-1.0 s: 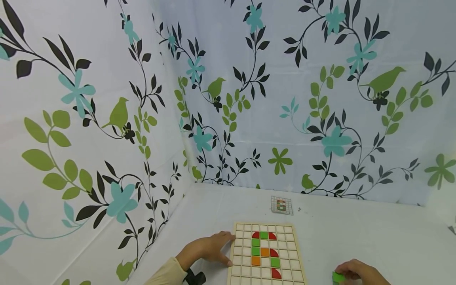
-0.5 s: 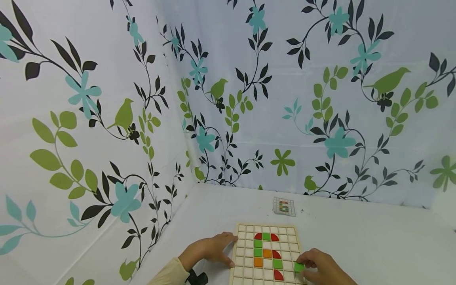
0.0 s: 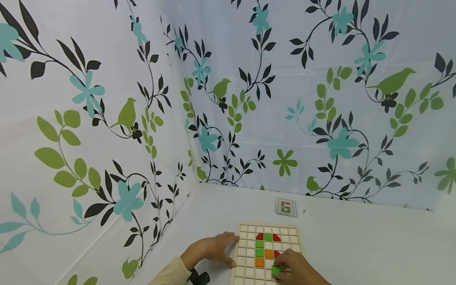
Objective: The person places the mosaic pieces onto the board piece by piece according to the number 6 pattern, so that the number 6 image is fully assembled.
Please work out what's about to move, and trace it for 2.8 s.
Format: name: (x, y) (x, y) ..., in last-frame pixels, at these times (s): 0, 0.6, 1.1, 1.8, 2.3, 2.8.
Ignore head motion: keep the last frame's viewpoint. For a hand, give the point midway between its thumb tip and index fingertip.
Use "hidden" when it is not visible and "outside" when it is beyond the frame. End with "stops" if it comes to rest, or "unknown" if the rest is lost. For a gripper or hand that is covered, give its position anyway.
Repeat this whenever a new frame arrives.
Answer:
right hand: (271, 271) (266, 275) (265, 274) (263, 276) (264, 273) (284, 258)

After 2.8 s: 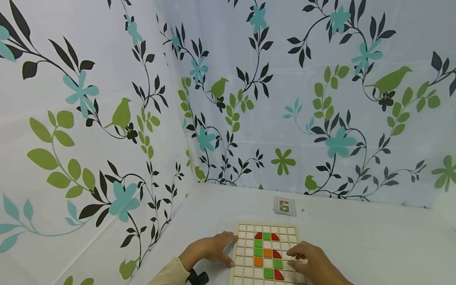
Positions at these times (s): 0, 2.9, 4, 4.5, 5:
red quarter-circle mosaic piece: hidden (316, 275) (263, 271) (259, 272) hidden
right hand: (282, 258) (311, 275) (258, 273) (254, 275) unknown

